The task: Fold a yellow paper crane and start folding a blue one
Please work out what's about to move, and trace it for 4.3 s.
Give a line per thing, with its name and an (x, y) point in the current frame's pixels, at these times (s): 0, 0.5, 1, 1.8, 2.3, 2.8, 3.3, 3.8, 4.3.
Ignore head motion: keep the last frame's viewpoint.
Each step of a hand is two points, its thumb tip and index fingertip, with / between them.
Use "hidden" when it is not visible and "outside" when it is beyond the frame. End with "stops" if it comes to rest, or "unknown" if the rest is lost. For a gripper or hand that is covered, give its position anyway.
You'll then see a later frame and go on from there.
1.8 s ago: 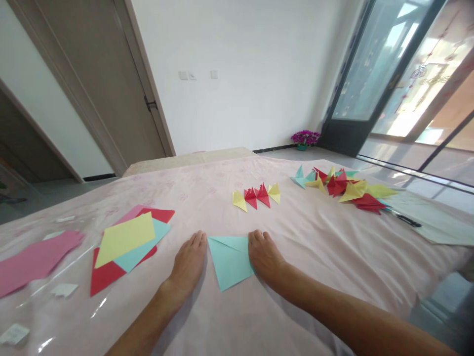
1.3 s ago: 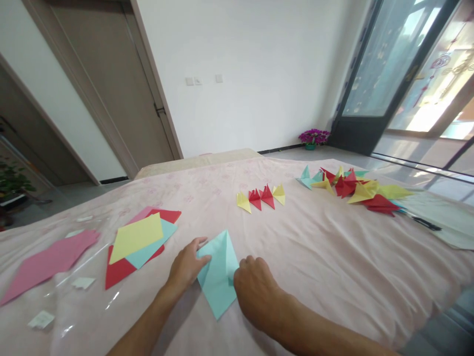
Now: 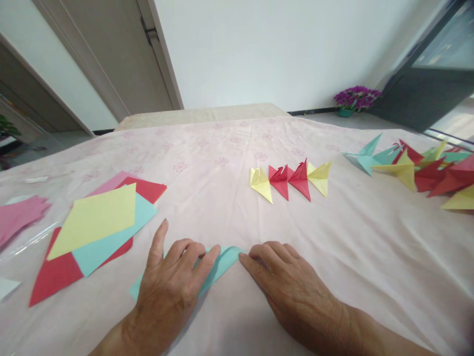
light blue origami paper: (196, 277) (197, 277) (197, 276) (191, 276) (185, 280) (181, 278) (180, 276) (186, 278) (187, 278)
left hand: (210, 261)/(220, 249) (210, 260)/(224, 252) (208, 261)/(215, 263) (204, 250)/(212, 247) (184, 249)/(203, 239) (154, 252)/(180, 236) (202, 274)/(211, 246) (182, 265)/(199, 244) (171, 272)/(194, 250)
right hand: (261, 279)/(239, 261) (263, 276)/(241, 262) (263, 274)/(241, 262) (261, 281)/(234, 259) (255, 273)/(231, 253) (256, 273)/(231, 256) stops

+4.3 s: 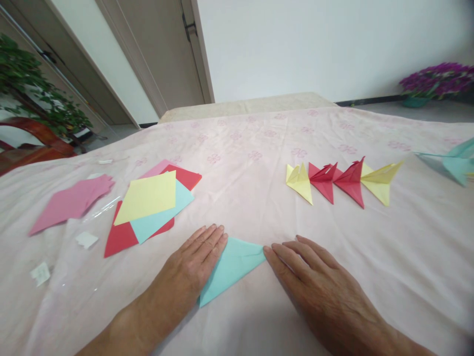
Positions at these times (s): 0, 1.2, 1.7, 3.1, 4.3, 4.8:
light blue origami paper: (222, 265) (218, 267) (219, 267) (217, 264) (213, 269) (215, 268)
left hand: (208, 256)/(229, 240) (203, 263)/(205, 239) (209, 274)/(200, 241) (269, 293)/(256, 239) (220, 265)/(210, 228) (193, 261)/(192, 241)
right hand: (293, 277)/(265, 256) (290, 277)/(271, 267) (287, 275)/(268, 262) (283, 277)/(269, 266) (225, 301)/(224, 252) (277, 269)/(270, 248)

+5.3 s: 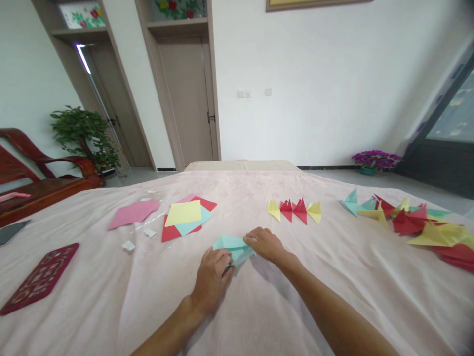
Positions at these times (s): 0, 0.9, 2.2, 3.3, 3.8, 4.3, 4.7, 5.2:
light blue origami paper: (233, 250) (254, 256) (257, 253) (250, 250) stops
left hand: (231, 266)/(234, 268) (266, 278)/(268, 279) (241, 255)/(243, 241) (238, 251)/(241, 235) (232, 245)/(235, 231) (232, 239)/(236, 230) (233, 239)/(237, 228) (233, 239)/(240, 230)
right hand: (247, 239)/(250, 245) (257, 232)/(257, 237) (262, 234)/(257, 231) (270, 246)/(250, 235) (269, 248)/(249, 240) stops

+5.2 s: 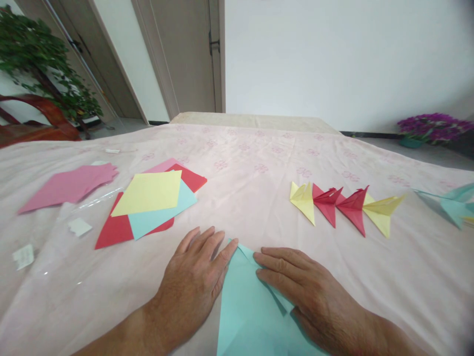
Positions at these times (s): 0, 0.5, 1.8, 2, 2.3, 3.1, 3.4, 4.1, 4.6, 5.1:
light blue origami paper: (256, 305) (264, 317) (270, 319) (269, 317) (266, 319) (264, 318) (259, 313) (233, 313) (241, 287) (229, 278)
left hand: (223, 260)/(239, 242) (225, 260)/(238, 244) (224, 261)/(239, 248) (220, 261)/(239, 248) (222, 261)/(249, 247) (223, 264)/(243, 247) (221, 260)/(239, 242) (216, 267)/(219, 232) (249, 246)/(258, 240) (261, 280)/(259, 285)
right hand: (294, 298)/(258, 280) (287, 288)/(264, 278) (289, 308)/(274, 293) (293, 314)/(276, 297) (307, 325)/(278, 301) (318, 313)/(284, 292) (299, 297)/(282, 288) outside/(274, 349) (293, 338)/(279, 338) (311, 270)/(295, 264)

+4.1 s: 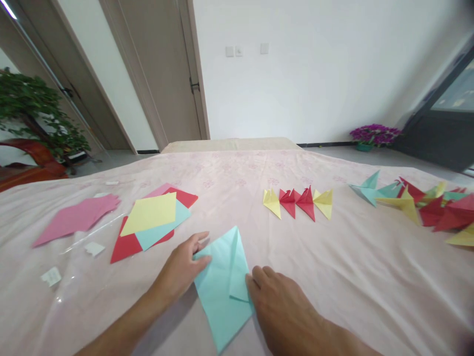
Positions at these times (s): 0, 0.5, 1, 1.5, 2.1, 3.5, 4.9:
light blue origami paper: (224, 285) (228, 266) (220, 263) (226, 262) (252, 264) (253, 257) (255, 259)
left hand: (209, 255)/(210, 233) (231, 237)/(239, 233) (243, 261)/(241, 264) (241, 247)/(237, 256) (235, 244)/(243, 243) (225, 234)/(233, 225) (222, 232)/(233, 224)
right hand: (263, 307)/(254, 302) (264, 289)/(256, 293) (276, 247)/(265, 245) (269, 243)/(259, 231) (276, 244)/(258, 224) (264, 234)/(259, 226) (266, 234)/(253, 237)

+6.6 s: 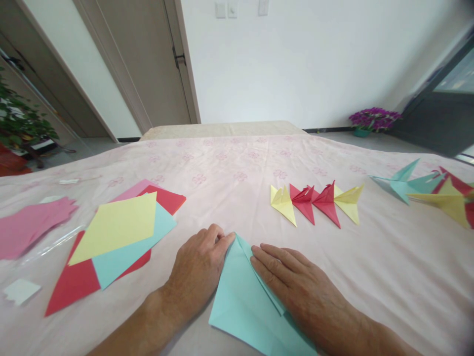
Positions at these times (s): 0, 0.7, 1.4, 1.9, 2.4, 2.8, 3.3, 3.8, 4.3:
light blue origami paper: (256, 299) (256, 302) (254, 303) (255, 302) (258, 310) (261, 308) (261, 305) (262, 309) (264, 309)
left hand: (221, 249)/(234, 239) (225, 246)/(238, 232) (224, 248)/(242, 234) (222, 244)/(237, 230) (236, 251)/(249, 238) (234, 261)/(250, 241) (234, 263)/(251, 246) (240, 270)/(253, 246) (247, 309)/(256, 247)
right hand: (274, 282)/(251, 264) (271, 282)/(250, 265) (272, 282)/(250, 263) (274, 282)/(251, 265) (271, 284)/(250, 266) (289, 280)/(264, 268) (287, 292)/(263, 275) (309, 314)/(281, 291) (289, 289)/(278, 281)

